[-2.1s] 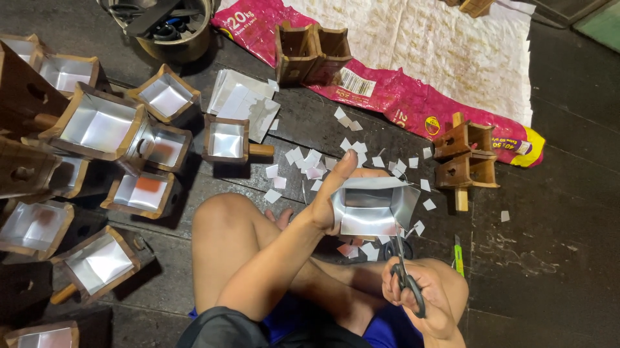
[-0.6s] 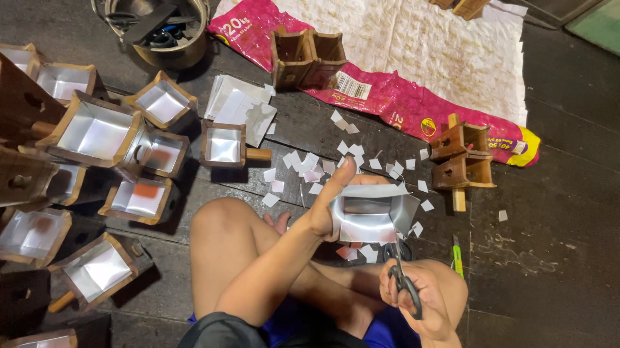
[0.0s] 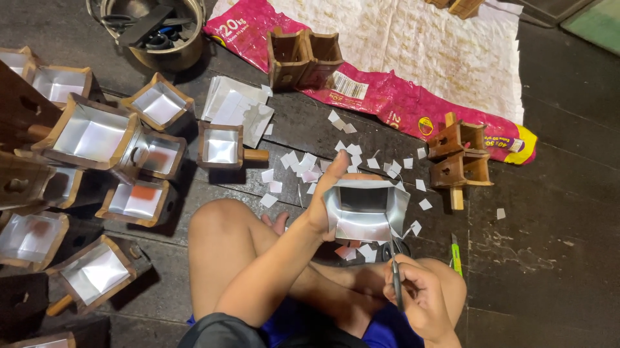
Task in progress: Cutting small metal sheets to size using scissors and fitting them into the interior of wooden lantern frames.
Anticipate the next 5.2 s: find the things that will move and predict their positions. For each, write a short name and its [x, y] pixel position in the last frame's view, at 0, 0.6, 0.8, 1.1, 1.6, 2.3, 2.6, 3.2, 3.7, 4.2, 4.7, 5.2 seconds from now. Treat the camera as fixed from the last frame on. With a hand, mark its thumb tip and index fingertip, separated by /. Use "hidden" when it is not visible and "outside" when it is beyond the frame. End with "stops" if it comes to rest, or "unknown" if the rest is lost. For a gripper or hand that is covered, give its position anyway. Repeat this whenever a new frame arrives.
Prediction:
black-handled scissors: [395, 270] [396, 268] [395, 266] [397, 260] [398, 272] [431, 234] [429, 238] [412, 229] [379, 235] [385, 230] stops
folded silver metal sheet liner: [365, 209] [362, 204] [361, 205] [359, 204] [358, 199] [360, 211] [358, 211] [353, 193] [343, 188] [357, 196] [403, 247] [408, 228]
small wooden lantern frame: hidden hidden hidden hidden hidden hidden hidden [360, 229] [360, 229] [360, 229] [360, 229] [340, 221]
left hand: [339, 155]/[386, 186] [340, 152]/[375, 187] [338, 150]/[377, 183] [338, 148]/[388, 185] [334, 146]/[389, 173] [332, 158]/[378, 182] [328, 157]/[378, 185] [324, 148]/[364, 170] [323, 144]/[355, 168] [333, 186]/[352, 177] [392, 263]/[395, 228] [330, 244]/[331, 192]
right hand: [384, 290]/[389, 294] [389, 293]/[392, 298] [383, 293]/[387, 297] [382, 285]/[397, 285] [392, 307]/[395, 304] [402, 252]/[437, 216] [405, 255]/[431, 217] [407, 244]/[420, 251] [389, 237]/[400, 241] [421, 240]/[423, 196] [398, 272]/[403, 225] [388, 250]/[425, 214]

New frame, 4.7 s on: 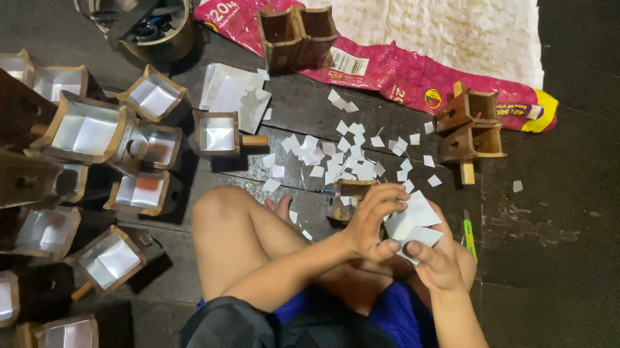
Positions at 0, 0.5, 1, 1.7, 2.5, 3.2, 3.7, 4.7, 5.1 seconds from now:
folded silver metal sheet liner: [414, 224] [422, 205] [382, 210] [345, 200] [341, 200] [342, 202] stops
left hand: [401, 241]/[403, 205] [344, 225]/[342, 174] [333, 217]/[325, 165] [327, 201]/[323, 195] [334, 196]/[322, 190] [332, 199]/[323, 185] [332, 200]/[315, 185] [350, 213]/[322, 184] [331, 198]/[321, 188]
right hand: [410, 250]/[416, 201] [401, 229]/[441, 189] [363, 239]/[393, 186] [349, 226]/[351, 172] [347, 224]/[345, 186] [348, 219]/[347, 187] [361, 199]/[361, 193] stops

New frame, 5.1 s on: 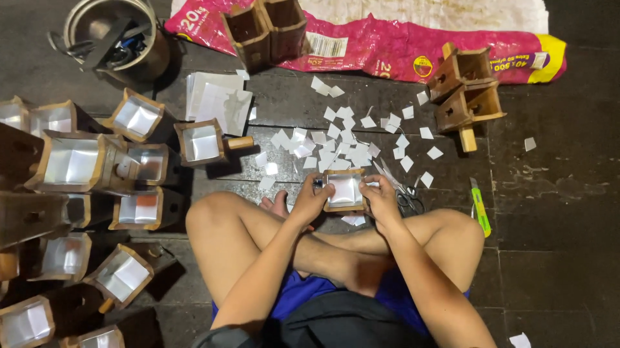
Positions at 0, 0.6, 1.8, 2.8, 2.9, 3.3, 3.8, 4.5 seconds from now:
left hand: [332, 185]/[323, 176] [331, 184]/[321, 181] [339, 197]/[322, 181] [349, 209]/[322, 177] [351, 209]/[324, 177] [339, 193]/[320, 180] stops
right hand: [361, 185]/[364, 181] [362, 175]/[364, 180] [350, 196]/[360, 178] [346, 210]/[360, 187] [347, 210]/[362, 188] [353, 199]/[359, 185] [354, 186]/[363, 181] [349, 201]/[370, 184]

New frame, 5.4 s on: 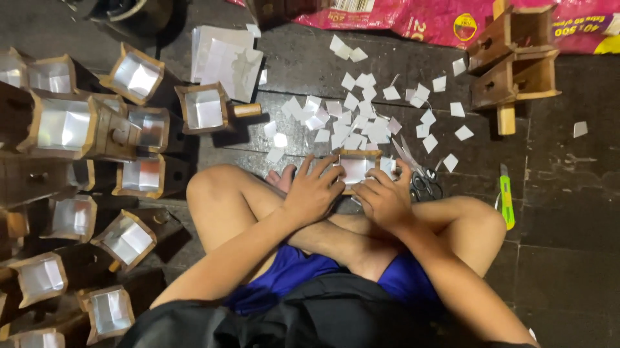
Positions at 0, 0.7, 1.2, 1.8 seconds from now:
left hand: [340, 187]/[337, 187] [339, 172]/[330, 158] [344, 168]/[333, 155] [337, 177]/[329, 159]
right hand: [352, 190]/[354, 188] [362, 177]/[372, 167] [370, 174]/[377, 164] [366, 180]/[371, 171]

